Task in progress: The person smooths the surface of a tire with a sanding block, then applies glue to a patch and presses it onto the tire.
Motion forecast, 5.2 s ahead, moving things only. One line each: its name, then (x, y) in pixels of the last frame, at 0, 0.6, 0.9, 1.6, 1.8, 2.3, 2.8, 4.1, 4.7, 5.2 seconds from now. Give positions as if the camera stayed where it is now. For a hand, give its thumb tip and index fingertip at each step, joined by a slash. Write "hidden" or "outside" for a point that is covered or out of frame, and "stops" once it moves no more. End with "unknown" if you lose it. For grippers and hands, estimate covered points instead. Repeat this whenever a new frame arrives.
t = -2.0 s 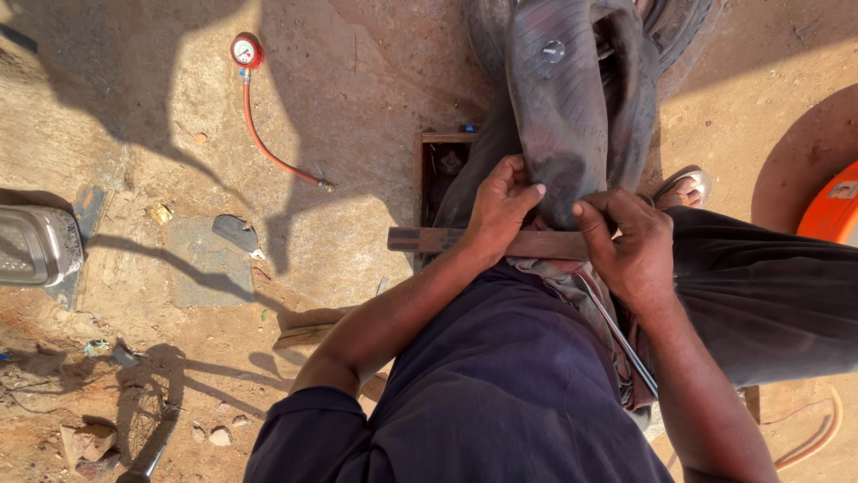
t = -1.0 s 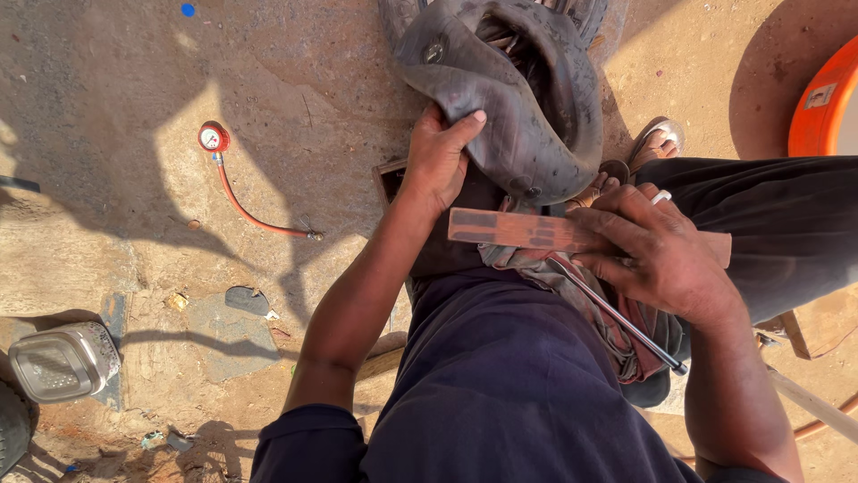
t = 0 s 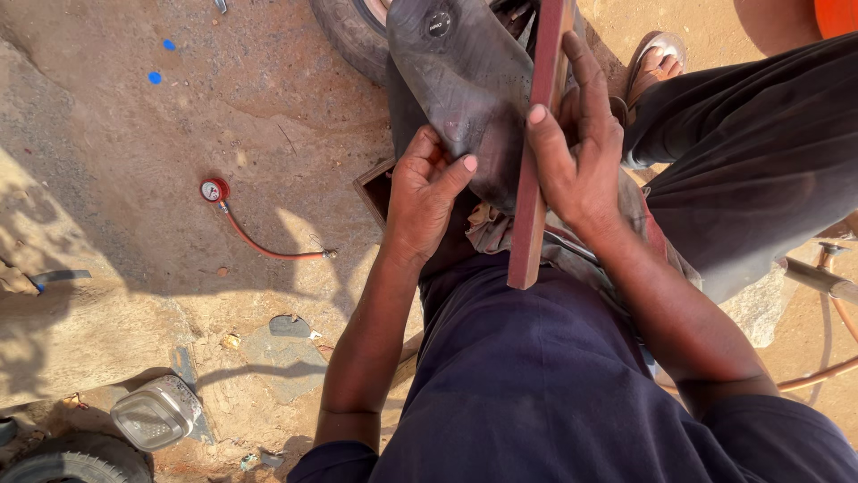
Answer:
long wooden sanding block with red sandpaper: (543, 127) (527, 153) (564, 88) (523, 112) (575, 94) (547, 137) (508, 170) (509, 173) (538, 95) (566, 85)
left hand: (472, 160)/(465, 133) (480, 173)/(485, 161) (487, 172)/(490, 161) (487, 178)/(491, 168) (484, 168)/(490, 147) (483, 166)/(487, 145) (484, 170)/(490, 153) (486, 172)/(490, 168) (491, 175)/(495, 170) (491, 177)/(494, 171)
right hand: (534, 115)/(579, 39) (551, 99)/(600, 33) (579, 39)/(619, 1) (524, 74)/(549, 33) (582, 60)/(619, 15) (553, 126)/(584, 73) (544, 82)/(585, 26) (515, 153)/(545, 100) (545, 53)/(574, 29) (573, 61)/(611, 20)

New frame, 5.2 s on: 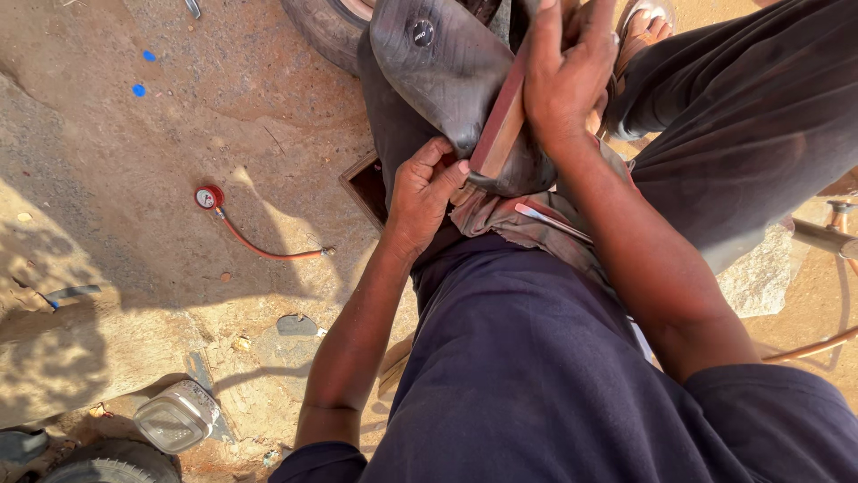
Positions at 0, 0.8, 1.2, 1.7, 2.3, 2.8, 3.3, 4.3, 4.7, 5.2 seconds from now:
long wooden sanding block with red sandpaper: (532, 60) (509, 72) (503, 81) (518, 70) (520, 117) (491, 143) (480, 141) (507, 71) (493, 100) (505, 77)
left hand: (466, 163)/(469, 157) (468, 170)/(473, 162) (472, 168)/(473, 165) (466, 167)/(472, 156) (462, 161)/(461, 148) (465, 156)/(468, 143) (466, 163)/(473, 135) (469, 167)/(478, 150) stops
right hand: (534, 35)/outside (515, 16)/(541, 6) (507, 45)/(528, 13) (528, 16)/outside (519, 92)/(551, 47) (492, 136)/(517, 85) (474, 148)/(498, 102) (512, 34)/outside (491, 97)/(518, 50) (502, 38)/(532, 7)

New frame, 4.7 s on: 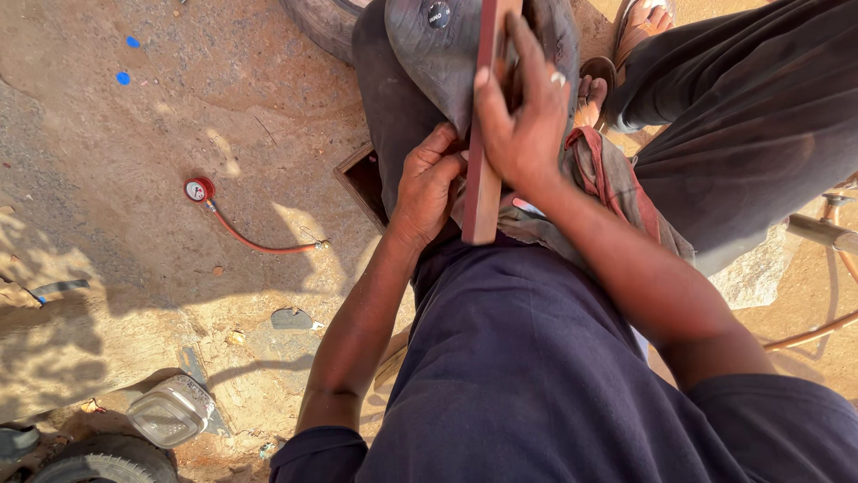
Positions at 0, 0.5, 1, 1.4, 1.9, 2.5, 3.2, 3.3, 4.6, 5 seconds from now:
long wooden sanding block with red sandpaper: (492, 94) (505, 70) (514, 56) (497, 69) (511, 62) (536, 80) (491, 84) (507, 70) (509, 65) (486, 93)
right hand: (491, 91)/(518, 43) (502, 30)/outside (517, 13)/outside (496, 40)/outside (519, 30)/outside (543, 41)/outside (491, 71)/(527, 18) (515, 43)/outside (513, 28)/outside (486, 82)/(517, 34)

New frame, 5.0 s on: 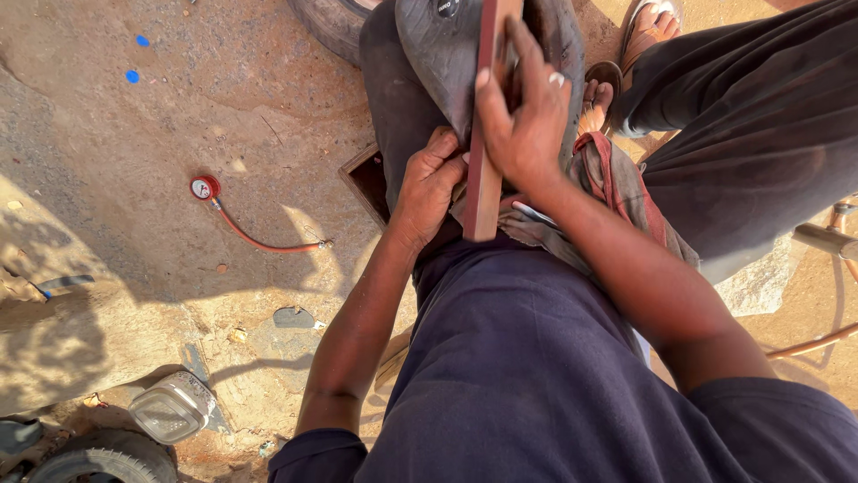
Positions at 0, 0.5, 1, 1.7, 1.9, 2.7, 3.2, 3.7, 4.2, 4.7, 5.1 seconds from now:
black rubber inner tube: (459, 56) (460, 57) (471, 58) (479, 59) (474, 54) (511, 56) (518, 50) (470, 50) (471, 45) (471, 50) (465, 53)
long wooden sanding block with red sandpaper: (492, 91) (495, 81) (510, 59) (526, 110) (506, 68) (496, 125) (495, 111) (499, 89) (499, 75) (504, 64) (492, 101)
left hand: (468, 155)/(473, 155) (460, 162)/(473, 143) (465, 159)/(475, 138) (470, 154)/(471, 121) (468, 160)/(479, 128) (467, 149)/(478, 129) (467, 146)/(474, 132) (466, 150)/(472, 141) (463, 149)/(476, 122) stops
right hand: (492, 80)/(524, 32) (492, 50)/(519, 10) (517, 13)/outside (530, 85)/(566, 29) (501, 52)/outside (497, 117)/(528, 54) (488, 118)/(512, 57) (492, 91)/(517, 38) (497, 62)/(528, 10) (505, 34)/(533, 3) (491, 81)/(520, 25)

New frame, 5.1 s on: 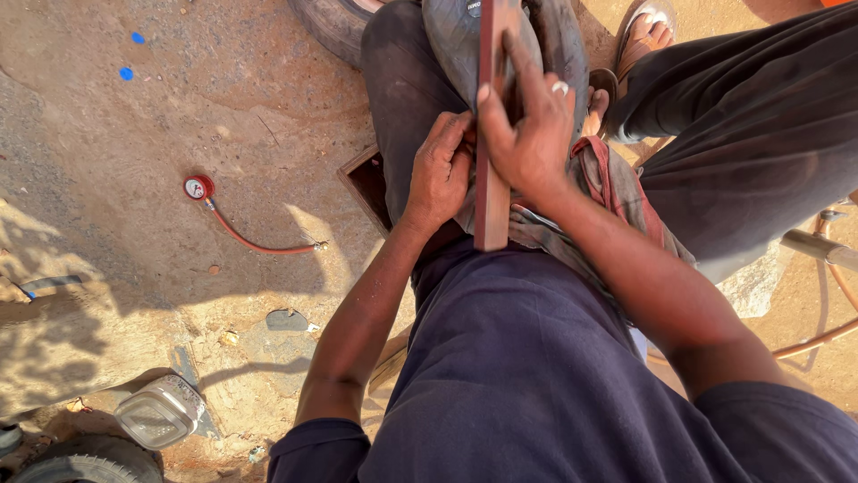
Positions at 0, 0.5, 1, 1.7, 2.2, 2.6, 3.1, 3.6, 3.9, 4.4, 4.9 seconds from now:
black rubber inner tube: (469, 48) (476, 45) (475, 50) (488, 55) (481, 52) (488, 54) (491, 53) (487, 57) (488, 53) (487, 52) (492, 60)
long wooden sanding block with red sandpaper: (497, 97) (506, 68) (511, 58) (534, 90) (512, 106) (541, 73) (541, 76) (529, 93) (539, 41) (538, 40) (560, 51)
left hand: (461, 146)/(475, 113) (462, 143)/(476, 112) (461, 144)/(475, 117) (459, 135)/(470, 104) (458, 142)/(474, 124) (461, 143)/(477, 119) (462, 140)/(472, 135) (463, 140)/(457, 148) (465, 148)/(470, 150) stops
right hand: (496, 76)/(527, 21) (505, 41)/outside (506, 36)/outside (544, 63)/(573, 22) (513, 82)/(540, 43) (528, 64)/(562, 31) (529, 73)/(561, 35) (537, 79)/(569, 35) outside outside (571, 7)/outside

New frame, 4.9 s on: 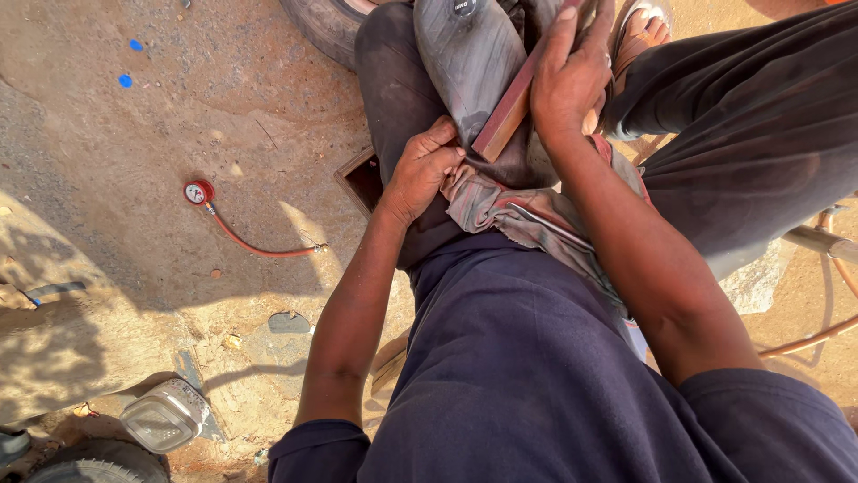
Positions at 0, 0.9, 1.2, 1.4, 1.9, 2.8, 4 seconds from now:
black rubber inner tube: (483, 64) (492, 78) (496, 74) (510, 72) (508, 75) (492, 70) (484, 65)
long wooden sanding block with red sandpaper: (550, 54) (562, 60) (580, 49) (604, 52) (603, 55) (549, 105) (534, 65)
left hand: (460, 147)/(459, 150) (496, 166)/(497, 144) (496, 156)/(500, 147) (490, 137)/(488, 126) (496, 119)/(489, 107) (478, 123)/(483, 96) (488, 140)/(485, 127)
right hand: (559, 11)/outside (587, 43)/(560, 47) (601, 32)/(567, 38) (622, 27)/(600, 24) (637, 33)/(593, 48) (556, 77)/(569, 19) (563, 30)/outside

